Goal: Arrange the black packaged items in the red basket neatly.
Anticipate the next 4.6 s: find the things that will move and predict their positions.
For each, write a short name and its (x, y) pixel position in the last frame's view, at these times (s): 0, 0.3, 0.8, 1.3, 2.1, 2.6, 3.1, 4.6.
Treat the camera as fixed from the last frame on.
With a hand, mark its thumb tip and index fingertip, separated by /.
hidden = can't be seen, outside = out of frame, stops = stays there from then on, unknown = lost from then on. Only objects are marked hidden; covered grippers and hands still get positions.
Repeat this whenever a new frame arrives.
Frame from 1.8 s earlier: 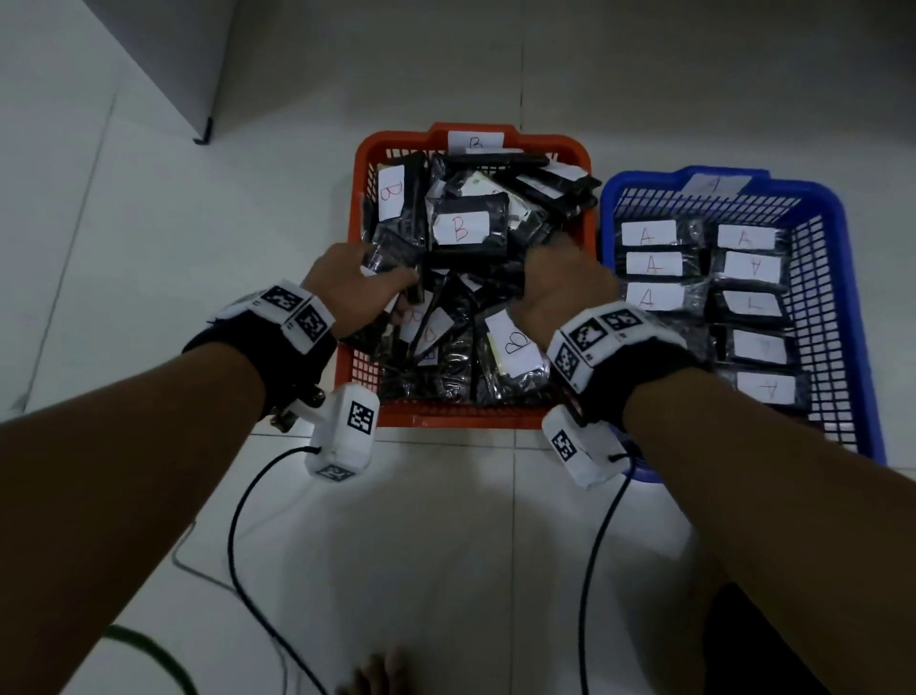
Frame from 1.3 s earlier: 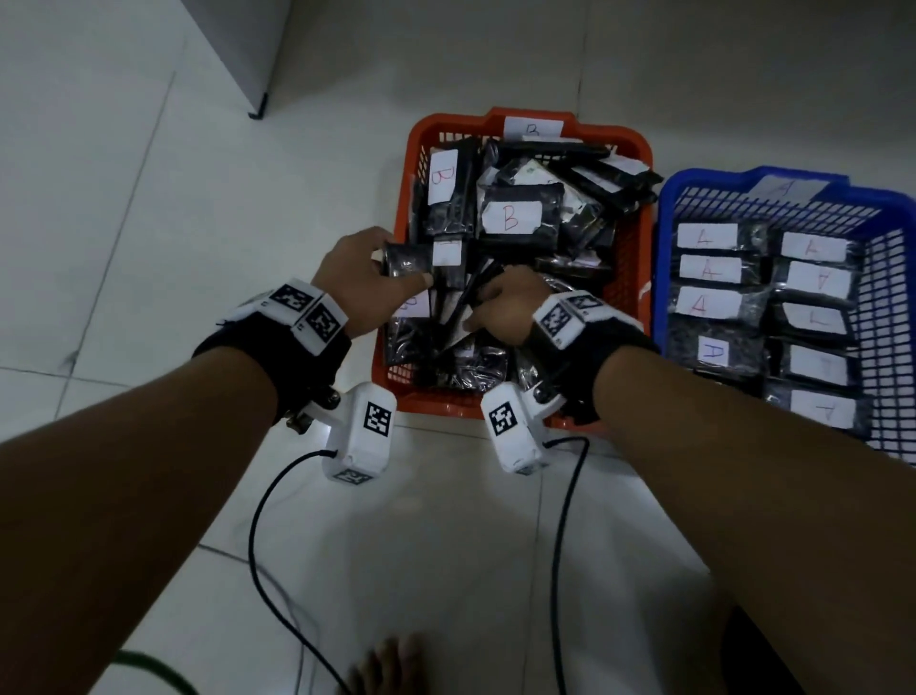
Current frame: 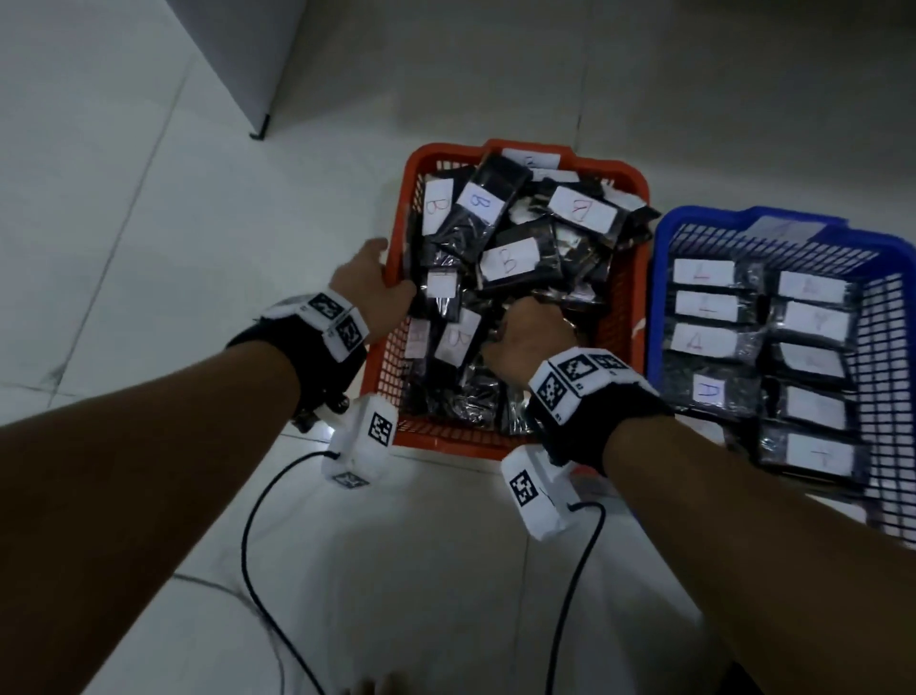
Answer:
black packet with red B label: (511, 259) (511, 259) (511, 259) (511, 259) (511, 259) (557, 361) (561, 422) (513, 441)
slim black packet with red B label: (458, 338) (458, 338) (454, 348) (547, 358) (549, 406) (618, 316) (645, 322) (659, 320)
left hand: (412, 280)/(394, 251) (406, 287)/(404, 290) (405, 284)/(385, 258) (442, 342)/(434, 335) (447, 369)/(428, 316) (493, 387)/(471, 360) (536, 398)/(537, 388) (549, 344)/(534, 351)
right hand: (487, 345)/(499, 350) (491, 356)/(505, 349) (447, 322)/(466, 336) (533, 335)/(526, 333) (535, 393)/(534, 384) (610, 287)/(613, 288) (643, 294)/(650, 295) (657, 290)/(661, 291)

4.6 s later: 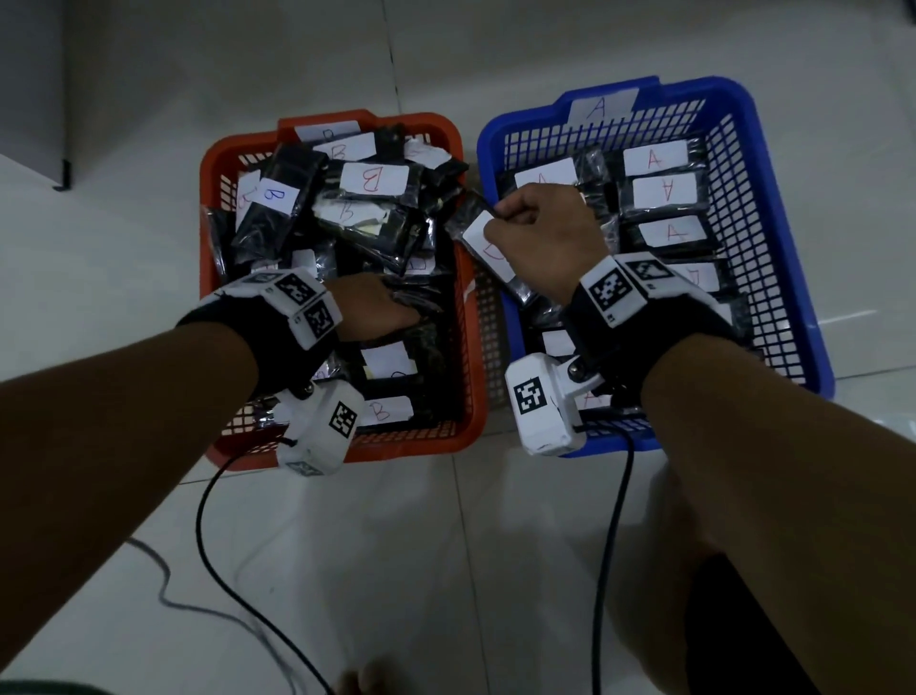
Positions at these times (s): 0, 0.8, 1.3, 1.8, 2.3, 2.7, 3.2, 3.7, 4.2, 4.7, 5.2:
wide black packet with yellow-edged B label: (389, 361) (389, 361) (400, 357) (410, 362) hidden hidden hidden hidden hidden hidden hidden
long black packet with blue B label: (275, 196) (275, 196) (275, 196) (275, 196) (275, 196) (258, 198) (229, 192) (238, 296) (193, 316) (246, 361) (309, 427)
slim black packet with red B label: (491, 248) (473, 247) (471, 252) (429, 308) (387, 367) (380, 368) stops
shiny black packet with yellowish B label: (358, 219) (358, 219) (358, 219) (358, 219) (358, 219) (333, 214) (335, 221) (318, 341) (275, 389) (275, 398) (275, 398)
left hand: (410, 306)/(385, 320) (422, 322)/(386, 325) (414, 351)/(400, 328) (380, 329)/(387, 330) (293, 285)/(290, 279) (285, 226)/(247, 192) (251, 220)/(223, 170) (262, 310)/(226, 283) (211, 306)/(207, 332) (265, 365)/(252, 354) (301, 408)/(326, 391)
right hand: (481, 218)/(487, 216) (470, 219)/(473, 216) (469, 222)/(474, 220) (422, 284)/(419, 277) (400, 354)/(387, 350) (343, 219)/(379, 231) (370, 242)/(367, 201) (363, 360)/(366, 320) (317, 384)/(314, 357) (354, 365)/(359, 347) (425, 359)/(398, 339)

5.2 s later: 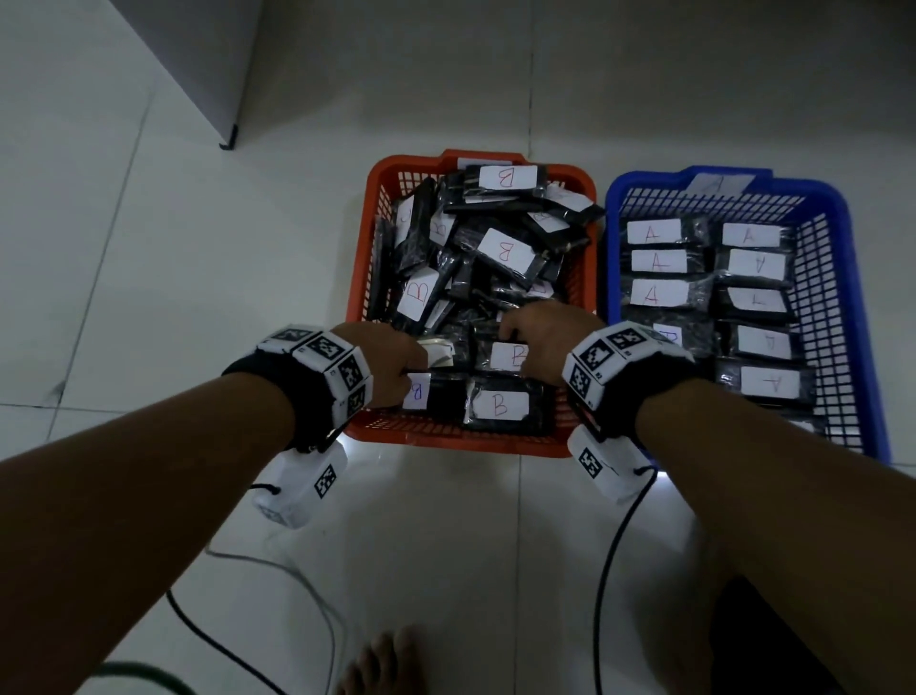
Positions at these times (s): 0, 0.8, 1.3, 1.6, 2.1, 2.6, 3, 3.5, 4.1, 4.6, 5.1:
shiny black packet with yellowish B label: (439, 350) (419, 357) (409, 362) (409, 362) (417, 364) (438, 364) (438, 364) (440, 371) (430, 365) (430, 365) hidden
black packet with red B label: (417, 294) (417, 294) (417, 294) (417, 294) (417, 294) (431, 286) (446, 284) (431, 294) (458, 304) (453, 301) (447, 297)
left hand: (413, 375)/(430, 367) (366, 308)/(360, 293) (369, 316)/(364, 304) (368, 316)/(363, 305) (368, 320)/(362, 301) (450, 304)/(422, 267) (448, 301)/(440, 266) (446, 382)/(447, 375) (457, 315)/(477, 283) (449, 335)/(461, 325) (459, 382)/(452, 375)
right hand: (528, 358)/(504, 336) (455, 362)/(451, 352) (454, 349)/(445, 344) (436, 399)/(425, 382) (432, 366)/(429, 351) (499, 284)/(510, 250) (505, 288)/(514, 238) (501, 292)/(508, 264) (501, 349)/(521, 351) (513, 322)/(495, 286) (485, 330)/(512, 310)

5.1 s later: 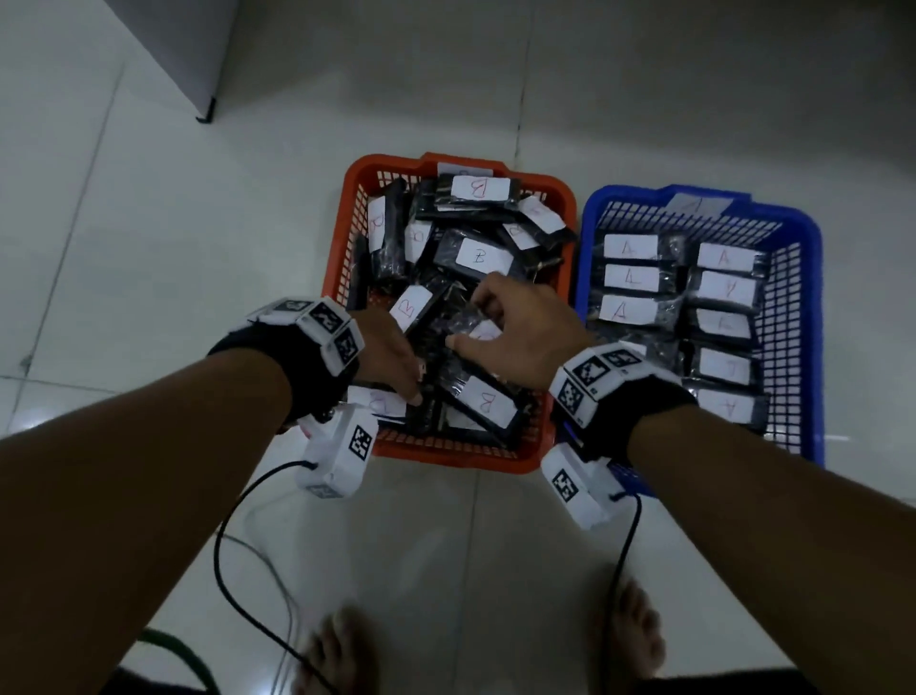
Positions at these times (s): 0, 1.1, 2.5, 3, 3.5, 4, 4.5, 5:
wide black packet with B label: (484, 258) (484, 258) (484, 258) (484, 258) (471, 273) (470, 254) stops
left hand: (421, 389)/(416, 379) (427, 329)/(408, 303) (446, 323)/(430, 328) (428, 305)/(424, 310) (359, 303)/(326, 279) (359, 294)/(337, 295) stops
right hand: (446, 343)/(475, 323) (468, 310)/(479, 300) (494, 307)/(498, 307) (484, 318)/(486, 311) (485, 330)/(495, 314) (487, 312)/(495, 300) (504, 306)/(510, 312) (478, 295)/(488, 298)

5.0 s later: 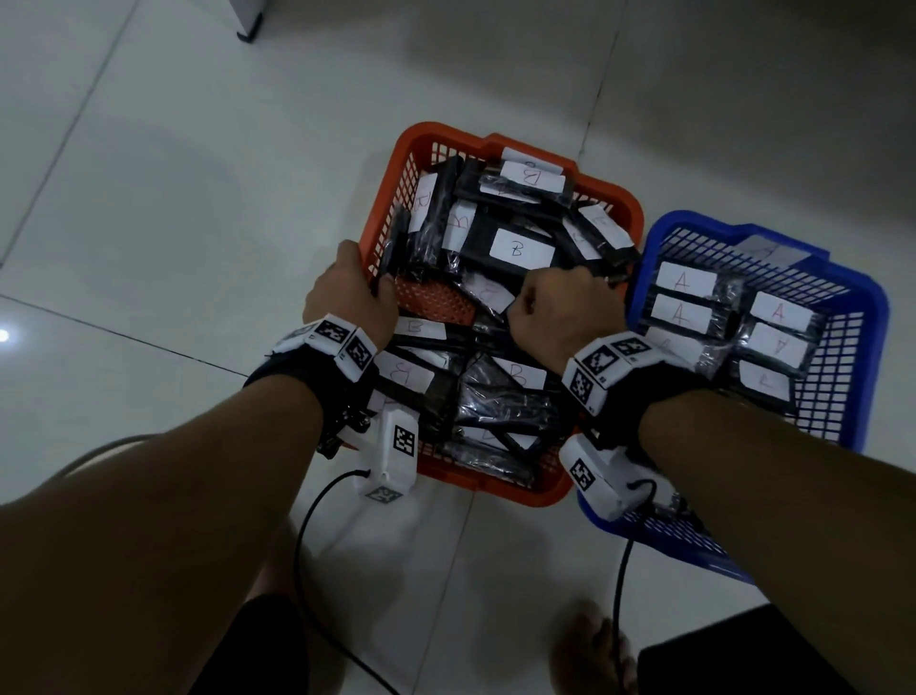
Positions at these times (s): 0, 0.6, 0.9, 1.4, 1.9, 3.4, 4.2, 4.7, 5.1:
wide black packet with B label: (521, 251) (512, 252) (507, 250) (546, 360) (517, 362) hidden hidden hidden hidden
small black packet with red B label: hidden hidden hidden hidden hidden hidden (532, 282) (481, 294) (470, 300)
left hand: (387, 272)/(361, 267) (378, 253)/(362, 273) (435, 238)/(430, 217) (479, 321)/(496, 291) (492, 320)/(488, 285) (430, 221)/(418, 207) (452, 272)/(437, 237) (432, 249)/(427, 231) (374, 274)/(362, 235)
right hand: (519, 300)/(528, 304) (512, 269)/(516, 224) (511, 283)/(522, 250) (535, 340)/(523, 336) (509, 338)/(505, 332) (473, 234)/(473, 262) (541, 272)/(547, 258) (502, 286)/(502, 268) (486, 294)/(487, 279)

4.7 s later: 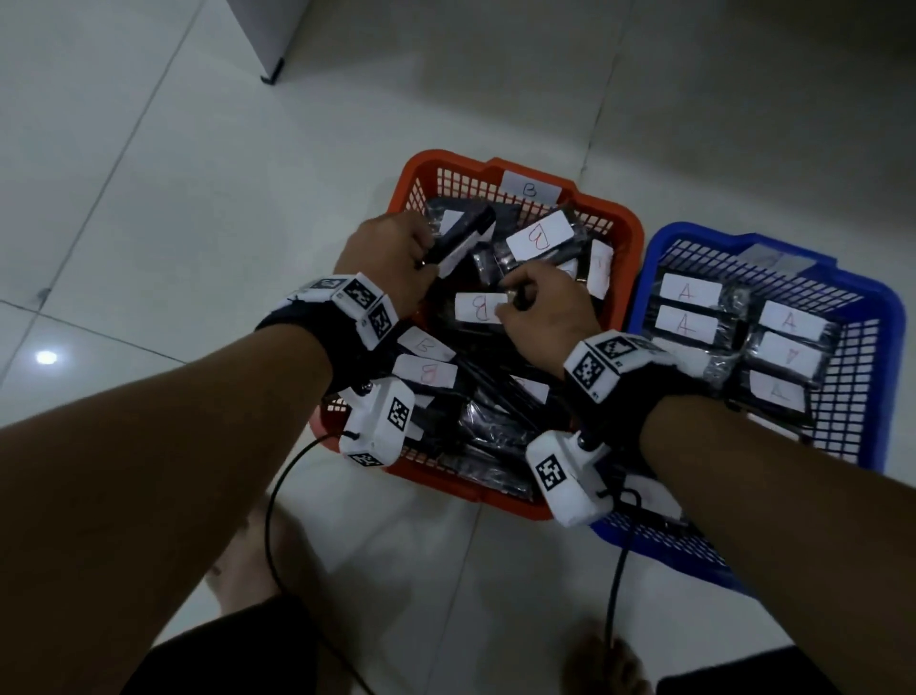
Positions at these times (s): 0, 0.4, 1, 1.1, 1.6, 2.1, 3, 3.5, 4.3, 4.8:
small black packet with red B label: (481, 308) (472, 314) (473, 316) (473, 316) (475, 317) (475, 317) (470, 326) (460, 328) (444, 332) (444, 332)
slim black packet with red B label: hidden (419, 360) (420, 362) (423, 370) (425, 392) (487, 354) (468, 363) stops
black packet with red B label: hidden (483, 277) (483, 277) (483, 277) (483, 277) (483, 277) (483, 277) (483, 277) (465, 280) (500, 338)
left hand: (434, 266)/(429, 249) (380, 291)/(369, 255) (373, 293)/(368, 280) (374, 294)/(367, 275) (413, 276)/(397, 194) (424, 268)/(420, 249) (438, 322)/(434, 297) (393, 254)/(380, 227) (426, 253)/(422, 227) (429, 280)/(429, 222)
right hand: (502, 300)/(501, 283) (488, 309)/(489, 294) (403, 346)/(435, 352) (408, 350)/(431, 351) (432, 375)/(430, 358) (506, 333)/(483, 329) (484, 336)/(495, 323) (480, 331)/(485, 314) (461, 263)/(478, 254) (489, 308)/(478, 300)

